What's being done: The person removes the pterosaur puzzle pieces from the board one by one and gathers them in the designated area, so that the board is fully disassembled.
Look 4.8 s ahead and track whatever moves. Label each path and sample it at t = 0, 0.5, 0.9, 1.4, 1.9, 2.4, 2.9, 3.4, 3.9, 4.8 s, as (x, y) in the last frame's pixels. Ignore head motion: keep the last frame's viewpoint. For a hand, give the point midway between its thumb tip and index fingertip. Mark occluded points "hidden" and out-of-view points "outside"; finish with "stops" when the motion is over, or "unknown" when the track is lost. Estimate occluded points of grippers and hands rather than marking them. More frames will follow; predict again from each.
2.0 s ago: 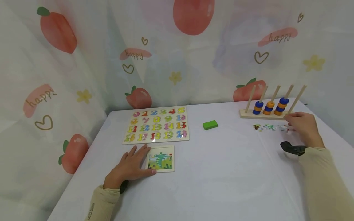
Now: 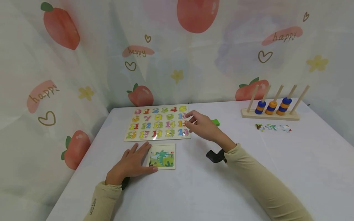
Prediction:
pale blue and white jigsaw piece: (154, 156) (154, 156) (154, 156) (154, 156) (154, 156) (154, 156) (154, 155) (156, 152) (170, 147) (197, 138)
right hand: (190, 120) (170, 135) (165, 145) (164, 153) (164, 155) (163, 152) (163, 151) (166, 149) (178, 143) (205, 134)

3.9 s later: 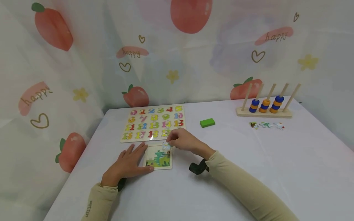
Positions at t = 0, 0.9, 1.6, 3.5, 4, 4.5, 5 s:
pale blue and white jigsaw piece: (166, 147) (193, 138) (214, 131) hidden (259, 133) stops
right hand: (175, 143) (201, 133) (221, 128) unknown

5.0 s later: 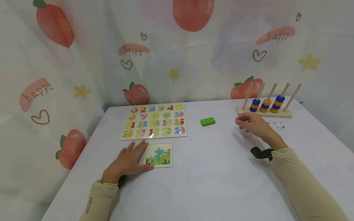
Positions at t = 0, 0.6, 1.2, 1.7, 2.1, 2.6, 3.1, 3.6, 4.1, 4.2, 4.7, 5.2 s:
teal dinosaur body jigsaw piece: (159, 154) (159, 154) (159, 154) (159, 154) (159, 154) (159, 154) (158, 155) (158, 154) (157, 152) (158, 152) (165, 149) (176, 144)
right hand: (241, 121) (221, 126) (193, 133) (178, 139) (170, 143) (167, 147) (165, 152) (164, 148) (164, 145) (165, 145) (172, 142) (183, 137)

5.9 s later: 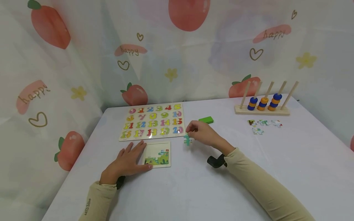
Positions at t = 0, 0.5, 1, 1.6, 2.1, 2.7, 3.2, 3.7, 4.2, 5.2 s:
teal dinosaur body jigsaw piece: (188, 140) (203, 131) (218, 123) (235, 120) (255, 124) (266, 128) (267, 130) stops
right hand: (194, 133) (210, 125) (224, 117) (241, 113) (260, 115) (273, 122) (274, 125) unknown

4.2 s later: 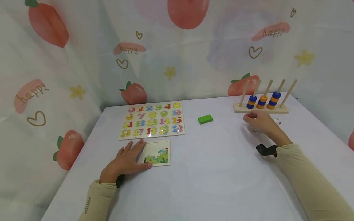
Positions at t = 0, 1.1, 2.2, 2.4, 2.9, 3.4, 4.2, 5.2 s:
jigsaw piece with teal and red markings: (164, 152) (164, 152) (164, 152) (164, 152) (164, 152) (163, 151) (163, 151) (185, 140)
right hand: (250, 118) (208, 125) (176, 142) (171, 146) (169, 153) (169, 150) (169, 147) (192, 135)

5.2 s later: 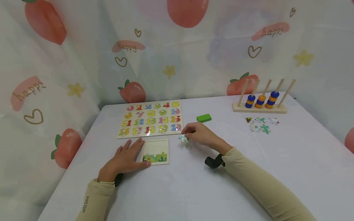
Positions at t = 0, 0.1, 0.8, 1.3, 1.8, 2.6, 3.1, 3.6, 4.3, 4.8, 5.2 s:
jigsaw piece with teal and red markings: (184, 139) (188, 137) (213, 128) (226, 123) (238, 118) (260, 115) (276, 119) (278, 126) (278, 128) (276, 129) hidden
right hand: (190, 135) (194, 133) (217, 123) (231, 118) (244, 113) (267, 109) (282, 115) (286, 122) (286, 121) (265, 110) (242, 109)

